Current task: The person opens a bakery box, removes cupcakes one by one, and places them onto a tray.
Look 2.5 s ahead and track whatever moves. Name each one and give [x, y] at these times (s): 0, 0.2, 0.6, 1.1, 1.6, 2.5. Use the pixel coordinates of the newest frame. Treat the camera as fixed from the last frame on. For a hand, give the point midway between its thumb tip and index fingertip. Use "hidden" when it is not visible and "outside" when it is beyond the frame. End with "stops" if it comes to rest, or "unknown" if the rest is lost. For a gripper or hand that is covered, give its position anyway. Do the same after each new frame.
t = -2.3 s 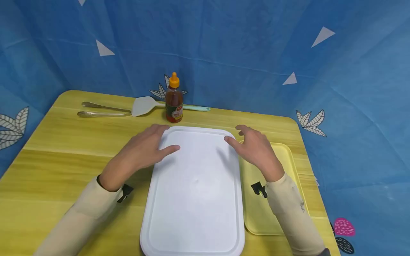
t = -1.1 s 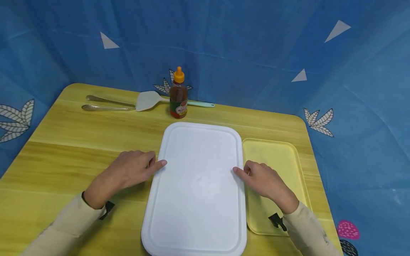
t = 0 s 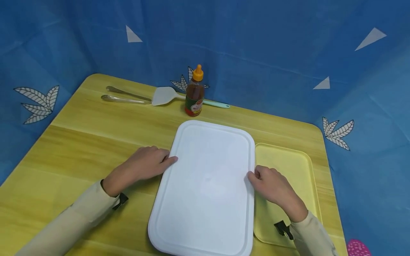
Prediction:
white rectangular box lid: [207, 183] [207, 183] [206, 183] [203, 181] [186, 178] [139, 164]
left hand: [171, 163] [172, 163] [172, 163] [167, 160] [148, 155] [104, 142]
right hand: [256, 177] [256, 177] [257, 177] [255, 175] [241, 164] [196, 150]

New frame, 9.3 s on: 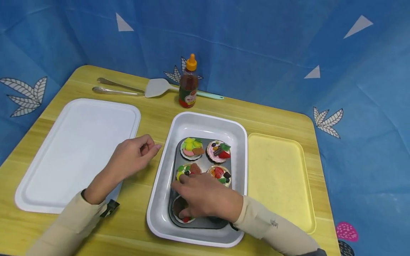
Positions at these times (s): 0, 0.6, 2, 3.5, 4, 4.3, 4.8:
chocolate and fruit cupcake in white cup: [183, 210] hidden hidden [182, 210] [206, 182] [238, 154] [272, 138]
left hand: [158, 149] [162, 155] [169, 147] stops
right hand: [180, 202] [177, 212] [180, 211] [180, 206] [204, 181] [235, 155] [268, 140]

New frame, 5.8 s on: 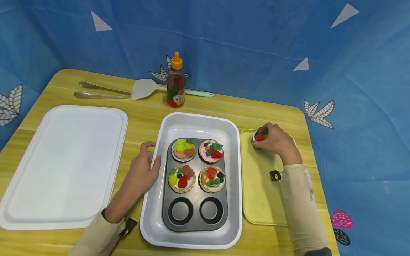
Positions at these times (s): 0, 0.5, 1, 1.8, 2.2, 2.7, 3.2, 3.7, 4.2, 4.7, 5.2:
right hand: [258, 137] [260, 135] [264, 126] [221, 147] [214, 163] [209, 173] [209, 177] [211, 177] [212, 175] [212, 174] [214, 171]

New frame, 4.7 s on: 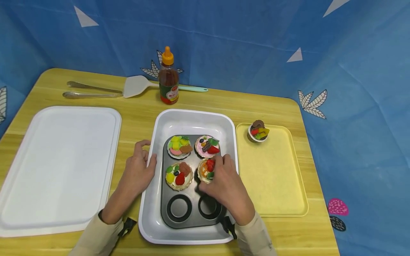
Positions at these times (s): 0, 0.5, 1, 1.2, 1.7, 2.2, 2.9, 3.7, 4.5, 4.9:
cream cupcake with strawberry and orange topping: [209, 170] [210, 168] [225, 159] [240, 150] [265, 131] [286, 126] [286, 127] [283, 130] stops
right hand: [209, 170] [211, 168] [226, 160] [241, 150] [264, 132] [285, 126] [285, 129] [281, 132] [286, 126] [285, 120]

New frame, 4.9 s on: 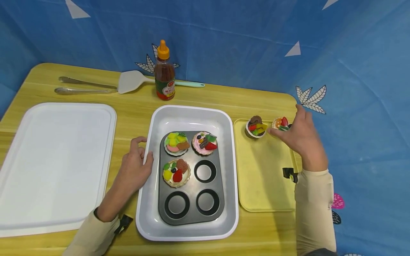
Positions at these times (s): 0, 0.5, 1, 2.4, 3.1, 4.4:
right hand: [283, 116] [268, 118] [225, 139] [171, 179] stops

